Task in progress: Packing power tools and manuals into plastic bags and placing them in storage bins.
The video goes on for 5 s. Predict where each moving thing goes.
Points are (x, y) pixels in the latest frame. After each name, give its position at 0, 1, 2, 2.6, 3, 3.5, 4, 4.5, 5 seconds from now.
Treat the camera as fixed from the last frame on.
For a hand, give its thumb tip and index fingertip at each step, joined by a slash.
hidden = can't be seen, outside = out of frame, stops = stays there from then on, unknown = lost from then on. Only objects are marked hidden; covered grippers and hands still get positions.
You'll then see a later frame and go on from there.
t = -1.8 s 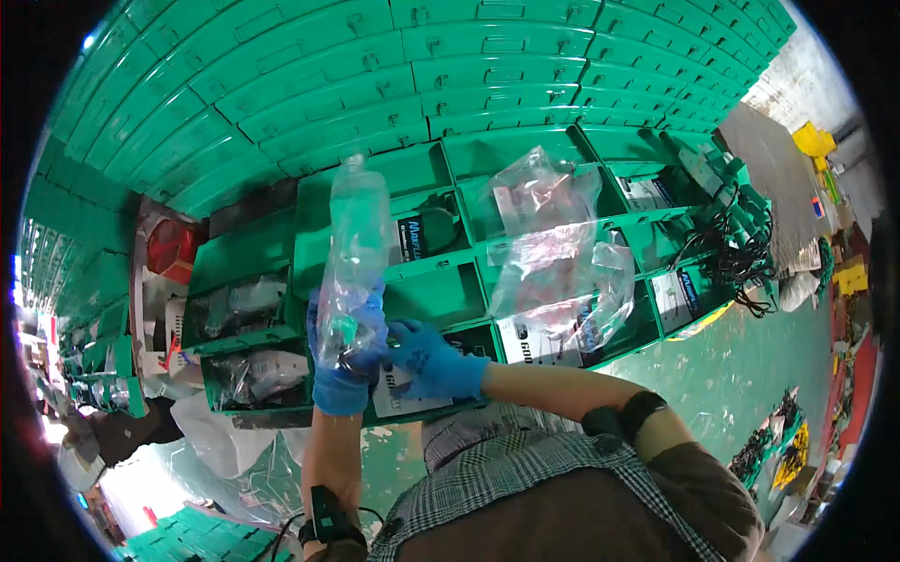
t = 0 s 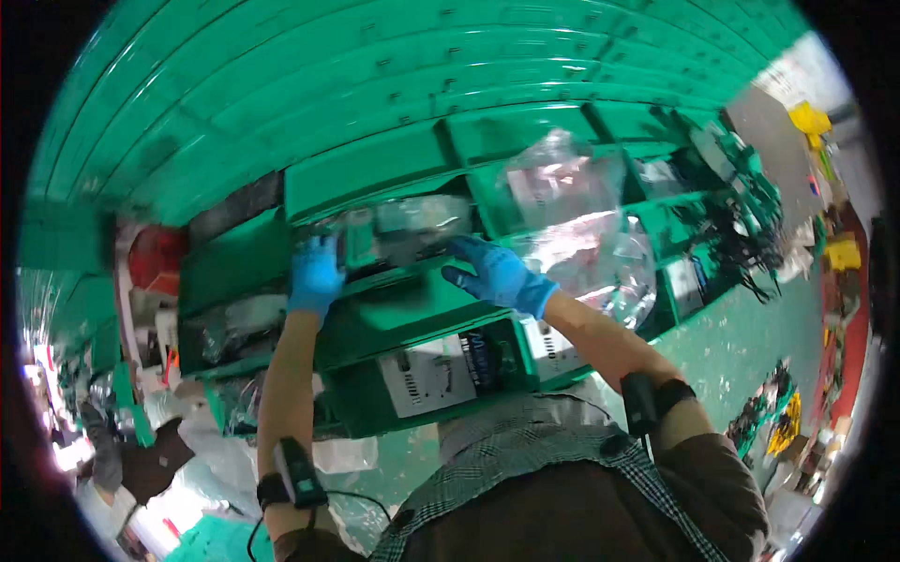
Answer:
green corded power tool with bubble wrap: hidden hidden (759, 173) (752, 179) (734, 152) (773, 179) (707, 236) (687, 242) (684, 249)
clear plastic bag: hidden (592, 245) (598, 236) (563, 171) (608, 232) (644, 138) (618, 160) (598, 161) (569, 158)
left hand: (339, 265)/(332, 238) (594, 218)/(585, 204) (577, 229)/(573, 221) (587, 231)/(577, 200) (619, 260)/(603, 234) (657, 158)/(632, 136) (647, 176)/(603, 151) (646, 200)/(597, 164) (639, 199)/(586, 159)
right hand: (448, 275)/(446, 240) (639, 262)/(634, 227) (635, 242)/(637, 220) (747, 174)/(755, 173) (720, 143)/(719, 148) (787, 223)/(773, 223) (714, 306)/(698, 257) (701, 268)/(657, 273) (694, 325)/(662, 314)

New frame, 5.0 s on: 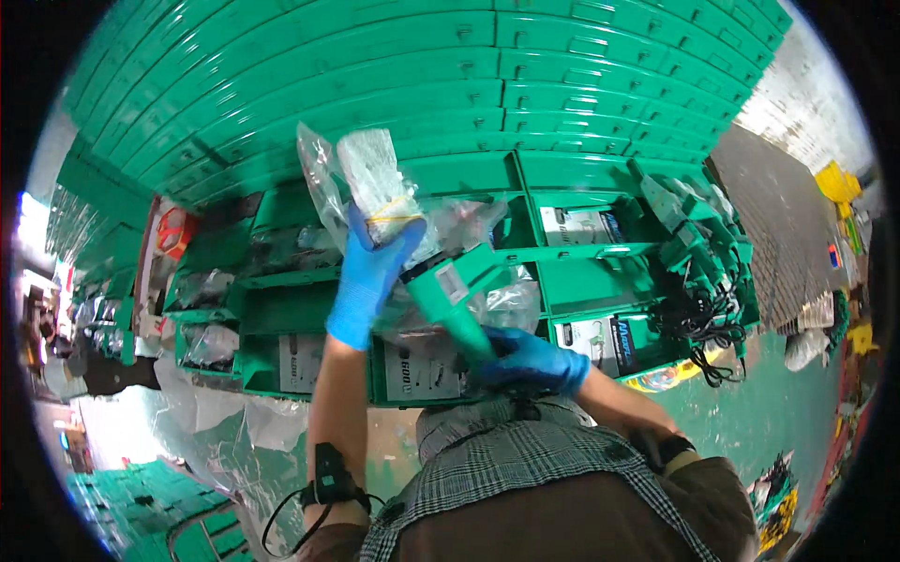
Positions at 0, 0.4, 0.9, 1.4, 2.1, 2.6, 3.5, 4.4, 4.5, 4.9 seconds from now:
green corded power tool with bubble wrap: (422, 267) (442, 306) (432, 329) (438, 309) (458, 289) (426, 314) (384, 357) (283, 380) (280, 371) (302, 351)
clear plastic bag: (326, 190) (290, 232) (295, 280) (320, 264) (368, 251) (423, 328) (401, 355) (306, 377) (305, 371) (315, 351)
left hand: (407, 223)/(374, 192) (329, 279)/(309, 239) (332, 310)/(321, 276) (417, 324)/(377, 271) (461, 307)/(433, 229) (519, 432)/(537, 380) (420, 362)/(443, 352) (265, 408)/(286, 380) (274, 390)/(296, 369) (287, 350)/(293, 319)
right hand: (477, 367)/(456, 350) (515, 377)/(499, 326) (498, 383)/(480, 335) (493, 369)/(483, 318) (502, 365)/(496, 322) (480, 372)/(471, 330) (549, 356)/(547, 339) (317, 461)/(315, 437) (311, 438)/(306, 411) (320, 393)/(313, 381)

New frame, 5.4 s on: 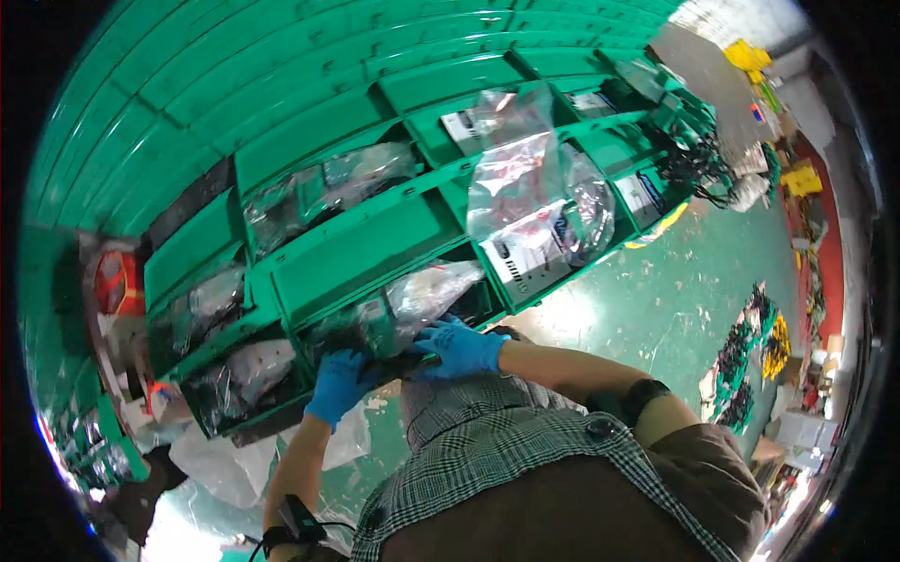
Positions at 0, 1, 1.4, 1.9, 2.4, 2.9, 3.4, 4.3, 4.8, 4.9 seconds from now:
green corded power tool with bubble wrap: (391, 316) (422, 303) stops
clear plastic bag: (401, 309) (425, 301) stops
clear plastic bag: (588, 204) (600, 178) (600, 170) (572, 143) (516, 152) (518, 167) (530, 178) (527, 181) (581, 144) (560, 129)
stack of clear bags with red print: (515, 169) (495, 170) (399, 191) (349, 222) stops
left hand: (376, 380)/(370, 359) (473, 186)/(435, 189) (363, 187)/(334, 177) (529, 143)/(521, 111) (551, 198)/(540, 182) (564, 231)/(546, 194) (557, 229)/(547, 194) (551, 227)/(540, 193) (575, 170)/(578, 153) (584, 172)/(592, 154)
right hand: (421, 366)/(416, 348) (658, 172)/(651, 166) (643, 153)/(641, 151) (602, 92)/(591, 94) (599, 148)/(575, 146) (598, 189)/(579, 189) (635, 231)/(624, 231) (589, 211)/(584, 210) (639, 154)/(635, 149) (654, 145)/(653, 137)

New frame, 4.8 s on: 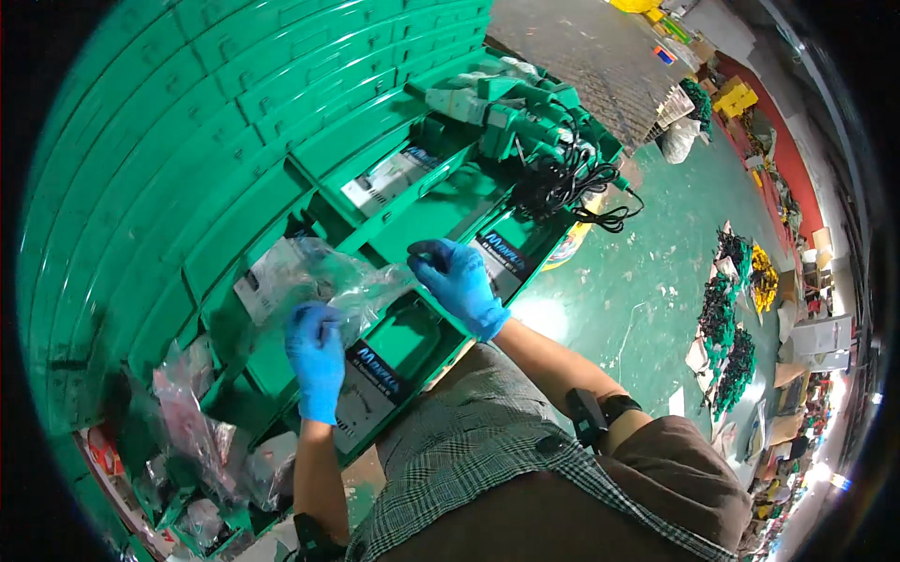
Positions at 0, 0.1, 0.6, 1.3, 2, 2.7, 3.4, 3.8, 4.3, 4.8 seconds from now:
green corded power tool with bubble wrap: (513, 96) (513, 96) (518, 91) (516, 113) (309, 266) (287, 253) (277, 278) (247, 330) (254, 297) (272, 272)
clear plastic bag: (335, 285) (320, 266) (369, 235) (282, 213) (213, 289) (240, 240) (280, 284) (242, 326) (265, 295) (277, 264)
left hand: (335, 324)/(330, 304) (357, 311)/(362, 282) (406, 267)/(380, 254) (308, 225)/(248, 203) (281, 299)/(251, 239) (285, 284)/(218, 217) (355, 346)/(320, 326) (287, 373)/(271, 348) (250, 334)/(257, 300) (241, 298)/(236, 273)
right hand: (412, 263)/(411, 252) (427, 242)/(424, 228) (527, 103)/(528, 94) (614, 139)/(591, 144) (419, 293)/(389, 254) (389, 314)/(362, 250) (359, 317)/(341, 311) (405, 416)/(389, 418) (364, 366)/(345, 362) (294, 301)/(279, 291)

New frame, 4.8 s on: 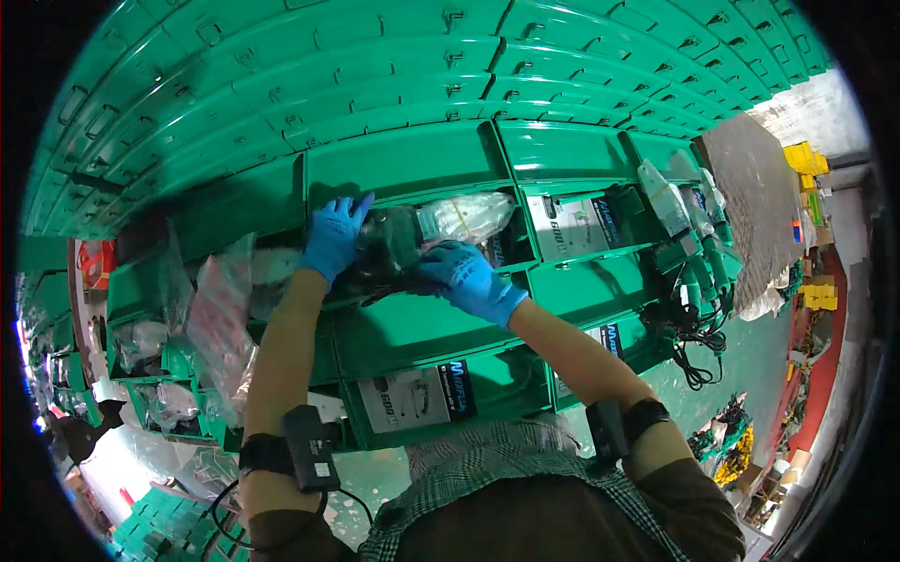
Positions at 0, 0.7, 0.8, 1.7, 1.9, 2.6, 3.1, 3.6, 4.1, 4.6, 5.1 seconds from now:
green corded power tool with bubble wrap: hidden hidden hidden hidden hidden (708, 243) (708, 243) (708, 243) (708, 243) (712, 243) (735, 291)
clear plastic bag: hidden hidden hidden (192, 312) (226, 339) (471, 328) (467, 335) (574, 347) (659, 298) (537, 240) (451, 271)
left hand: (354, 231)/(364, 201) (373, 261)/(359, 240) (373, 262)/(359, 238) (208, 366)/(208, 358) (266, 336)/(271, 329) (471, 334)/(473, 319) (462, 345)/(456, 330) (545, 357)/(556, 342) (634, 314)/(632, 297) (519, 302)/(485, 261) (408, 325)/(399, 280)
right hand: (429, 287)/(418, 267) (418, 273)/(411, 254) (417, 269)/(411, 251) (469, 289)/(495, 236) (394, 402)/(407, 305) (552, 360)/(524, 347) (534, 371)/(528, 363) (641, 311)/(640, 296) (691, 313)/(687, 299) (702, 262)/(711, 255) (713, 383)/(709, 351)

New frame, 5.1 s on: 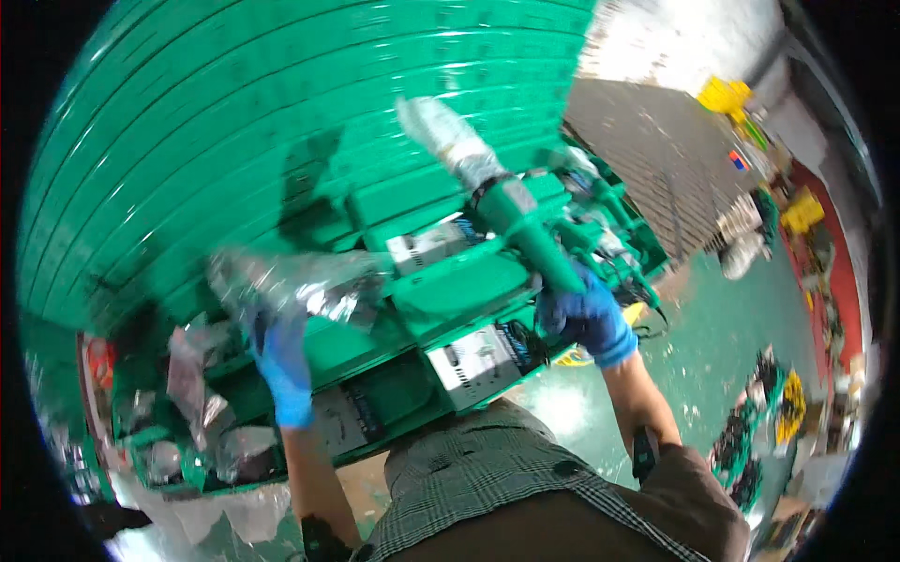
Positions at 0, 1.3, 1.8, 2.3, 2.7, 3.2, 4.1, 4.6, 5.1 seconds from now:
green corded power tool with bubble wrap: (499, 200) (277, 399) (285, 383) (270, 367) (269, 353) (285, 334) (336, 442) (365, 414) (362, 400)
clear plastic bag: (298, 285) (196, 367) (155, 396) (213, 368) (212, 357) (272, 343) (346, 430) (373, 406) (375, 394)
left hand: (272, 322)/(268, 297) (229, 387)/(211, 376) (206, 409)/(152, 387) (250, 396)/(232, 365) (272, 369)/(223, 321) (371, 414)/(355, 382) (321, 486)/(312, 445) (346, 434)/(346, 406) (311, 390)/(317, 368)
right hand: (555, 306)/(540, 277) (364, 417)/(362, 412) (390, 402)/(363, 376) (359, 394)/(344, 365) (361, 385)/(336, 354) (356, 374)/(344, 349) (409, 503)/(402, 494) (409, 456)/(391, 442) (381, 446)/(365, 437)

